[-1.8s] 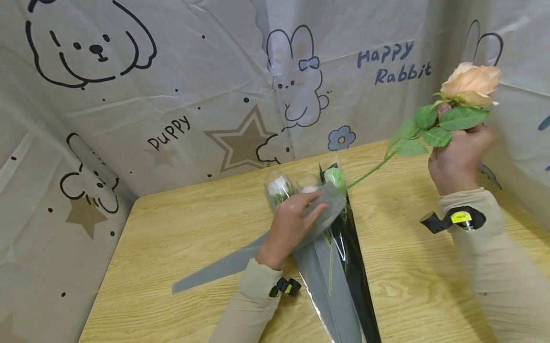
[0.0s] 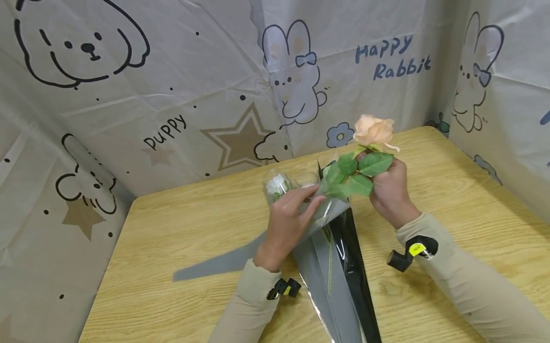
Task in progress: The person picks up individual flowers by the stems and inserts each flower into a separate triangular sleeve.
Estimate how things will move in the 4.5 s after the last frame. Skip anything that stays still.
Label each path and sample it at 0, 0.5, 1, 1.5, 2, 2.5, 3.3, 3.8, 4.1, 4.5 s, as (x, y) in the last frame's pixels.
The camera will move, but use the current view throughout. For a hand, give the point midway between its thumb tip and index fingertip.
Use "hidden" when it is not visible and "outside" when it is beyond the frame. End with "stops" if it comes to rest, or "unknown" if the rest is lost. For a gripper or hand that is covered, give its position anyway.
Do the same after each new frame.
peach rose with green leafy stem: (372, 140) (363, 145) (352, 161) (341, 177) (337, 171) (338, 172) (338, 180) (342, 188) (346, 192) (345, 193)
gray and clear triangular flower sleeve: (253, 252) (254, 253) (254, 239) (254, 242) (251, 244) (251, 244) (250, 251) (248, 257) (245, 262) (242, 259)
right hand: (352, 152) (343, 161) unknown

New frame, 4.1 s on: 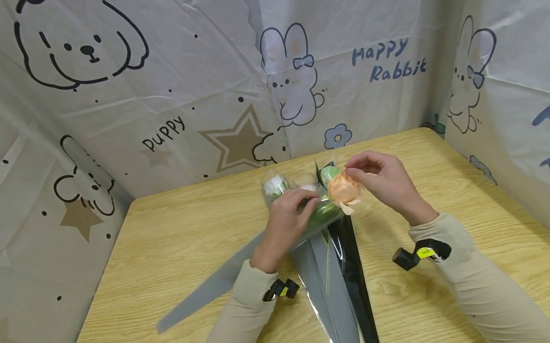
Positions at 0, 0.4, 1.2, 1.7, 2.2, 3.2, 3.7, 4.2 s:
peach rose with green leafy stem: (343, 192) (343, 193) (331, 184) (326, 193) (318, 202) (308, 196) (320, 166) (360, 87)
gray and clear triangular flower sleeve: (243, 262) (240, 259) (241, 247) (241, 246) (243, 247) (238, 242) (306, 197) (340, 195)
left hand: (313, 197) (306, 190) (301, 188) (307, 190) (311, 191) (298, 173) (300, 144) (266, 150)
right hand: (338, 169) (336, 170) (329, 171) (322, 181) (320, 196) (292, 216) (286, 191) (344, 129)

